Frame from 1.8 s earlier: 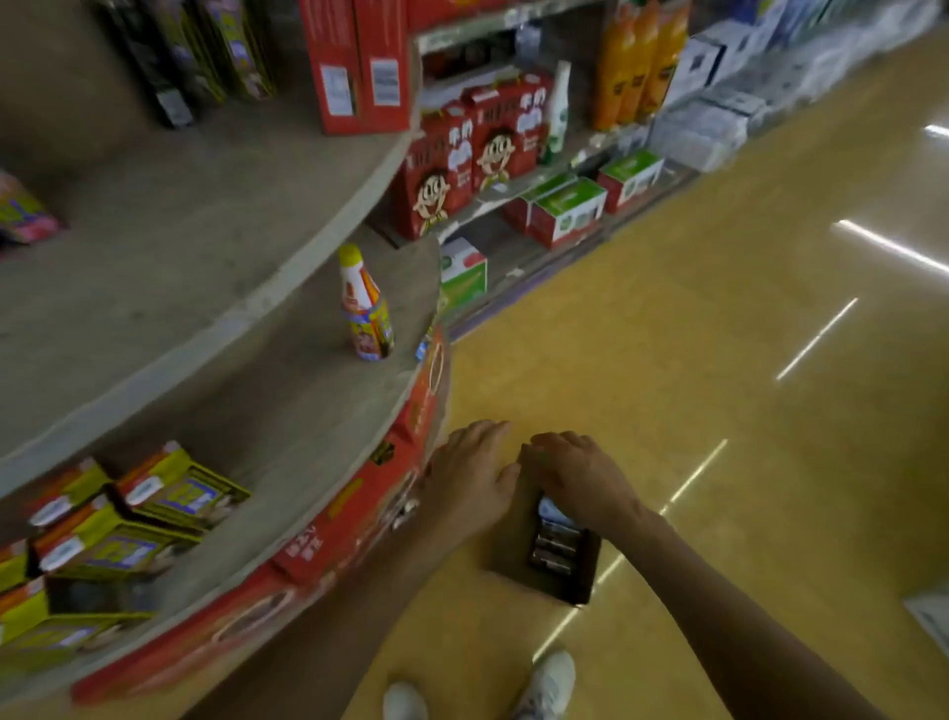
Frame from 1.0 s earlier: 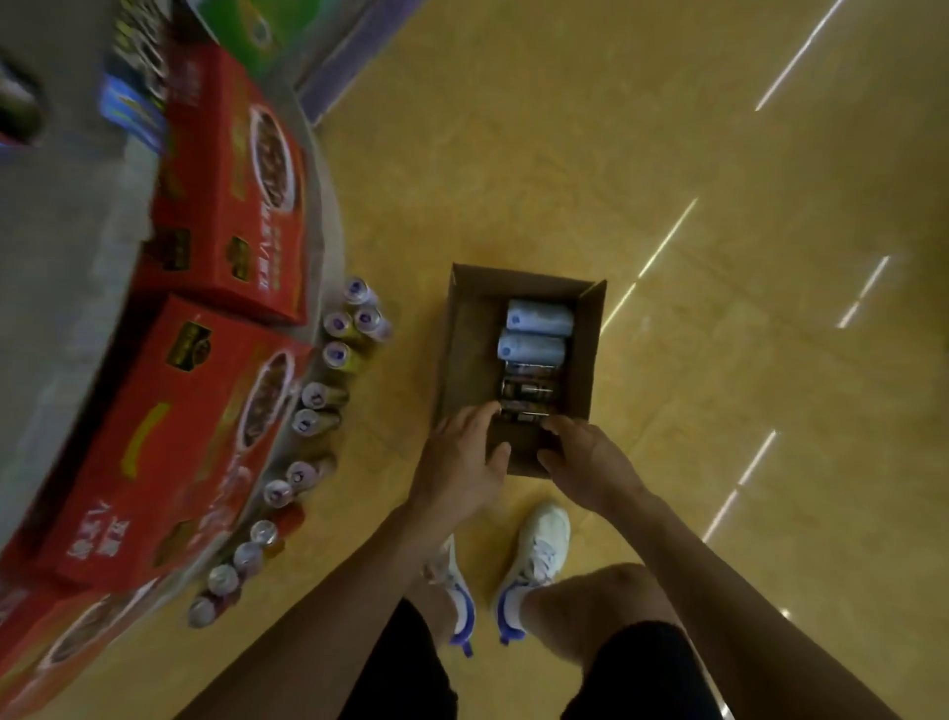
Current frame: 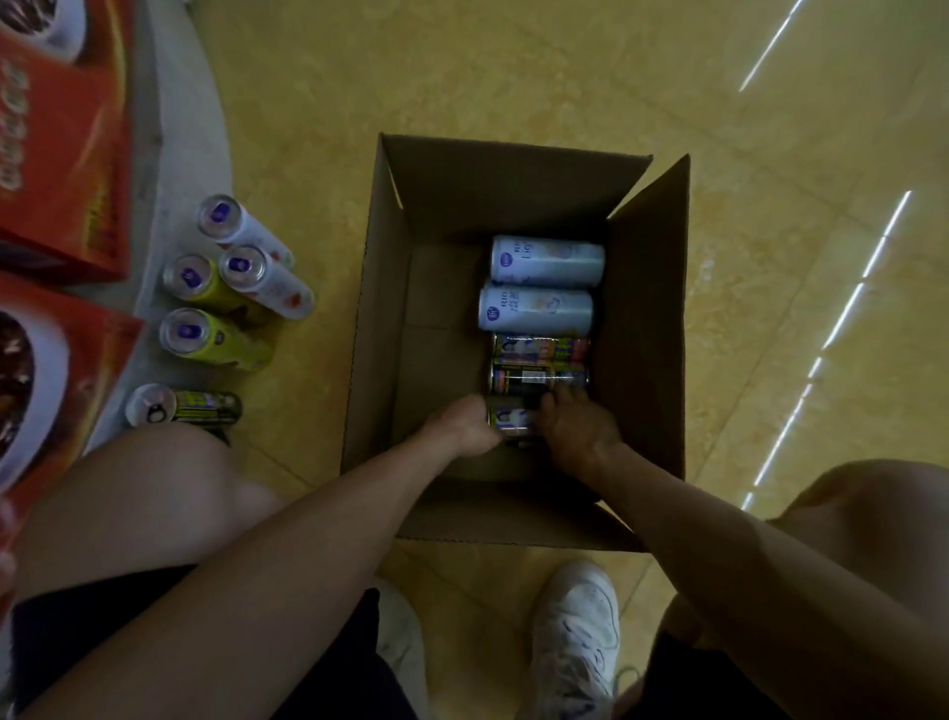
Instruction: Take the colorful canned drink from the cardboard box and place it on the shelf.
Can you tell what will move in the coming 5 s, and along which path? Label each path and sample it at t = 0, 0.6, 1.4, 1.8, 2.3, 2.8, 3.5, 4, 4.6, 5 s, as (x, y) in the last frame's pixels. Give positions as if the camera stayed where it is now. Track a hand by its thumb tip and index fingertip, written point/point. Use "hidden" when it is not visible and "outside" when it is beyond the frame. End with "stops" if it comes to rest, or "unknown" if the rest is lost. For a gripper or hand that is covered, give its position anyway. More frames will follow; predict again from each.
colorful drink can: (519, 419) (495, 387) (489, 342) (483, 332) hidden hidden hidden hidden hidden hidden
left hand: (508, 439)/(497, 417) (487, 367)/(467, 355) (514, 332)/(497, 308) (508, 323)/(492, 292) unknown
right hand: (553, 440)/(547, 402) (516, 430)/(535, 390) (473, 376)/(471, 358) (455, 369)/(455, 343) outside/(439, 527) unknown

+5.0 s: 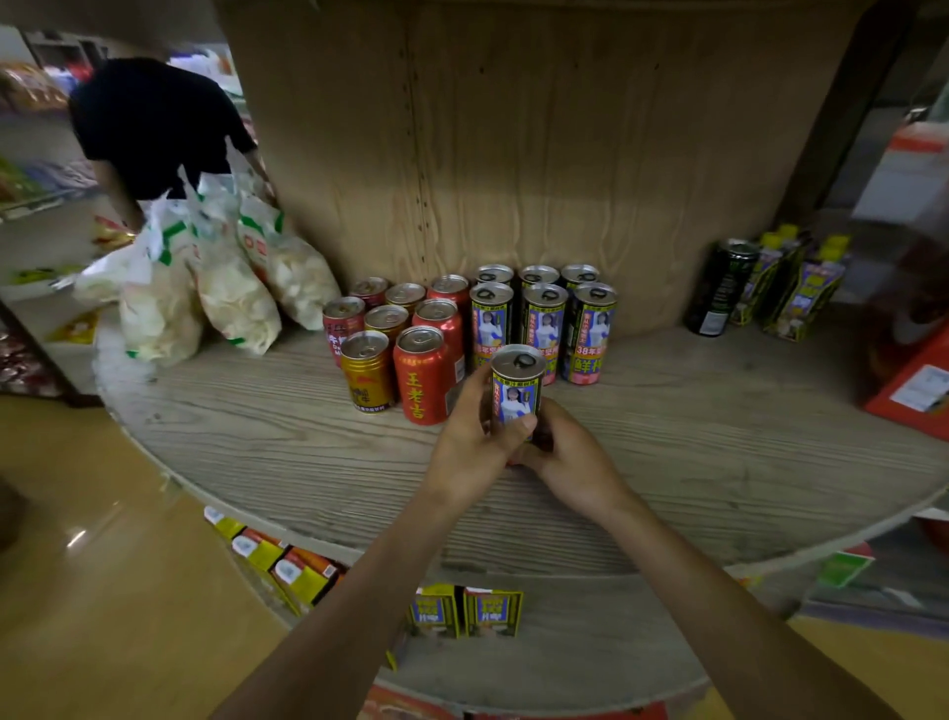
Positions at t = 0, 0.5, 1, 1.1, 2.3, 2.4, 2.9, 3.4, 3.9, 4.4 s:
colorful drink can: (516, 399) (497, 367) (481, 354) (480, 352) (479, 351) (479, 353) (476, 359) (476, 359) hidden hidden
left hand: (527, 422)/(505, 365) (501, 401)/(482, 365) (498, 412)/(459, 373) (494, 413)/(459, 373) (487, 410)/(464, 368) (487, 409)/(464, 369) (491, 446)/(476, 404) (633, 687)/(652, 607) outside outside
right hand: (503, 449)/(508, 409) (493, 411)/(502, 384) (477, 391)/(500, 379) (474, 390)/(499, 380) (477, 393)/(498, 370) (479, 398)/(497, 372) (513, 453)/(517, 410) (654, 688)/(659, 652) outside outside

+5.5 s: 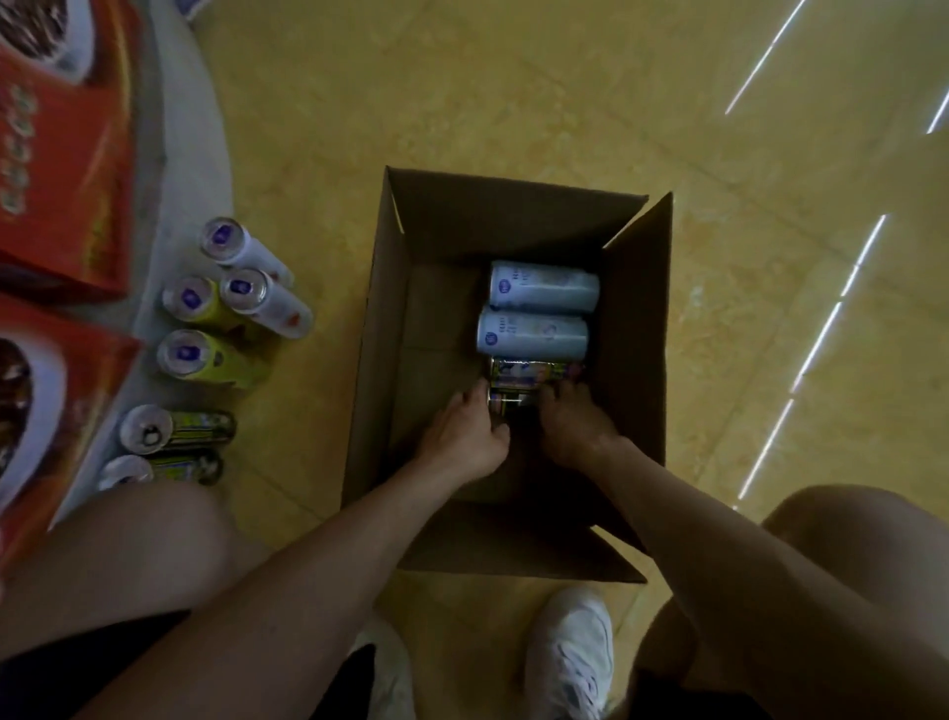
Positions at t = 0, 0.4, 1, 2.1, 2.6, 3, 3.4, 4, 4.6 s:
colorful drink can: (519, 399) (516, 419) (495, 429) (471, 348) (450, 439) hidden hidden hidden hidden
left hand: (508, 421)/(487, 370) (498, 437)/(488, 406) (490, 423)/(479, 396) (494, 344)/(486, 303) (496, 436)/(455, 387) unknown
right hand: (543, 431)/(543, 387) (548, 420)/(544, 386) (512, 444)/(528, 412) (442, 398)/(457, 370) (426, 516)/(440, 458) unknown

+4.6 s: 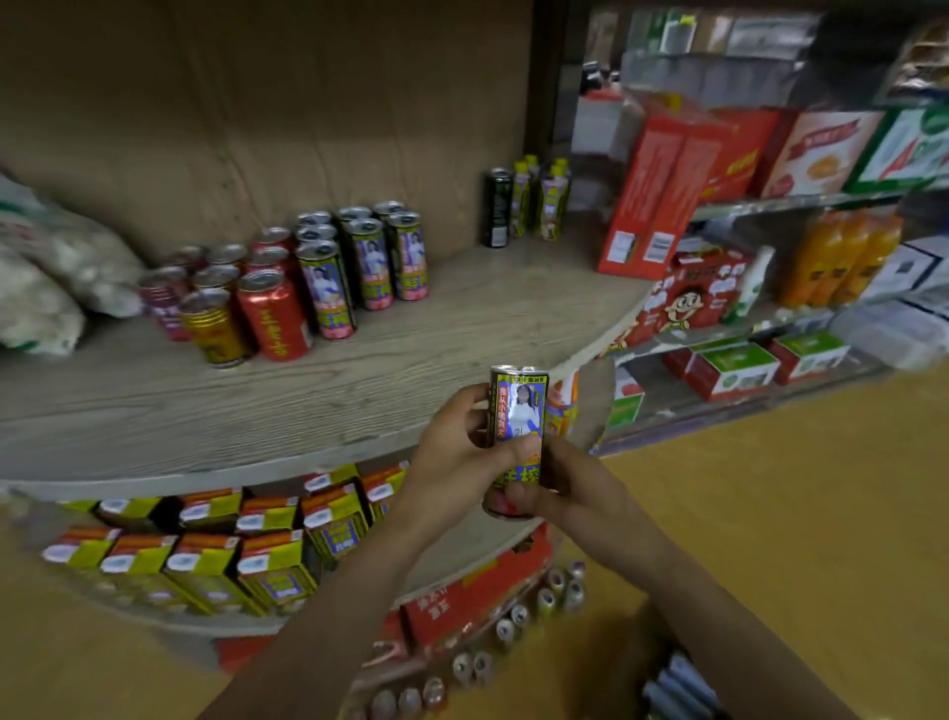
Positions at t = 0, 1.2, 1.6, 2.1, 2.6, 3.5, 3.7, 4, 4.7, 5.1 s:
colorful drink can: (516, 441) (402, 293) (391, 279) (382, 276) (381, 274) (379, 279) (379, 279) (379, 279) hidden hidden
left hand: (536, 445)/(512, 396) (413, 315)/(379, 280) (408, 291)/(371, 280) (394, 303)/(353, 282) (400, 297)/(349, 284) (438, 364)/(420, 341) (498, 391)/(483, 365) (622, 461)/(605, 435) (741, 611)/(717, 586) (698, 668)/(686, 645)
right hand: (509, 485)/(508, 445) (401, 334)/(398, 307) (400, 320)/(394, 297) (391, 314)/(388, 295) (383, 311)/(386, 297) (443, 375)/(437, 356) (502, 415)/(489, 397) (612, 496)/(606, 465) (778, 661)/(772, 644) (722, 713)/(722, 692)

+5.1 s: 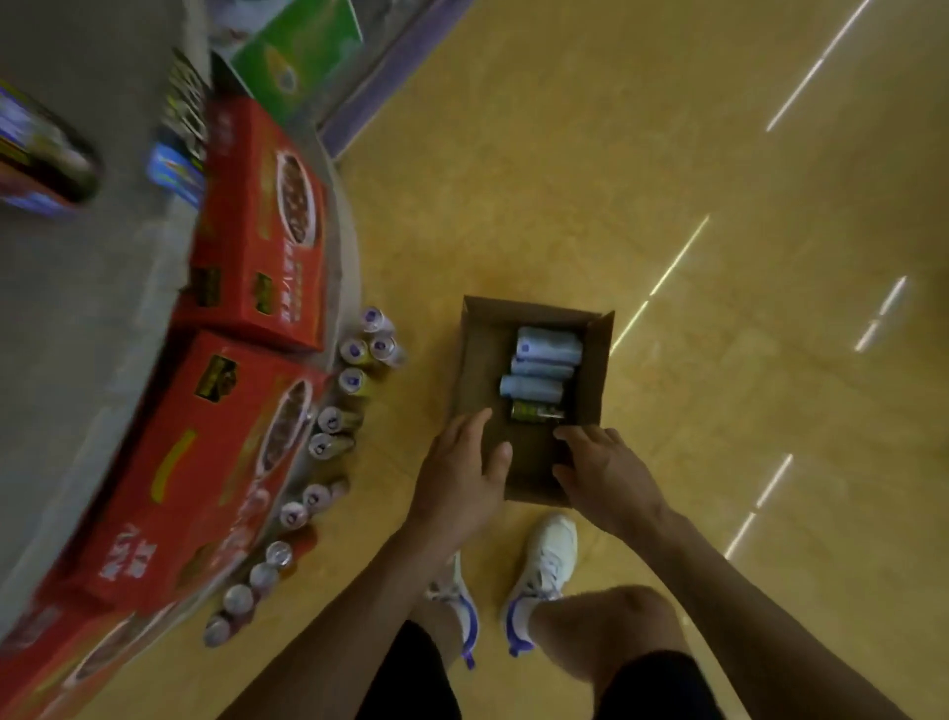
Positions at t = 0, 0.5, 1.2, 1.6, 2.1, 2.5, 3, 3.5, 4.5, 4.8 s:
colorful drink can: (537, 413) (537, 413) (529, 415) (525, 429) (516, 391) (518, 380) (512, 373) (500, 370) (497, 426) (356, 464)
left hand: (505, 436)/(488, 400) (512, 409)/(503, 383) (514, 414)/(508, 390) (513, 417)/(506, 396) (514, 394)/(510, 362) (523, 383)/(515, 357) (524, 373)/(508, 354) (514, 370)/(503, 351) (522, 407)/(488, 371) unknown
right hand: (555, 460)/(553, 423) (538, 435)/(538, 406) (549, 425)/(551, 404) (534, 434)/(541, 423) (515, 414)/(527, 402) (512, 402)/(517, 388) (498, 398)/(503, 382) (489, 406)/(497, 389) (475, 517)/(479, 474) outside/(318, 622)

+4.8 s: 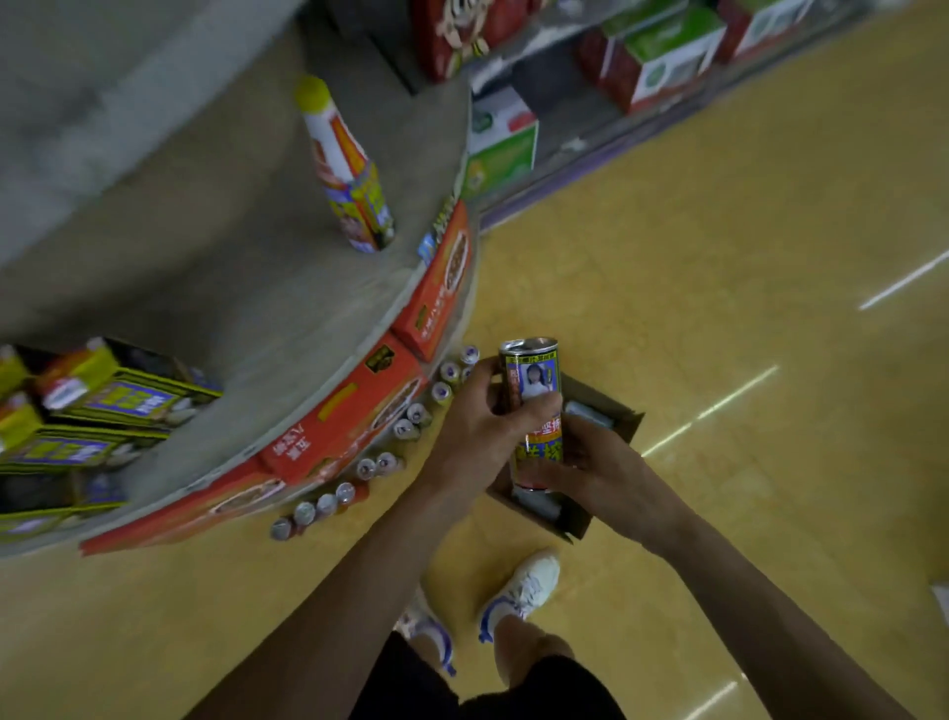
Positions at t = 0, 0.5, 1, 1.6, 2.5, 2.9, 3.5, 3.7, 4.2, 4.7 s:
colorful drink can: (532, 413) (259, 366) outside outside outside outside outside outside outside outside
left hand: (560, 400)/(537, 367) (235, 392)/(217, 294) outside outside outside outside outside outside outside outside
right hand: (520, 462)/(522, 443) (236, 468)/(254, 423) outside outside outside outside outside outside outside outside

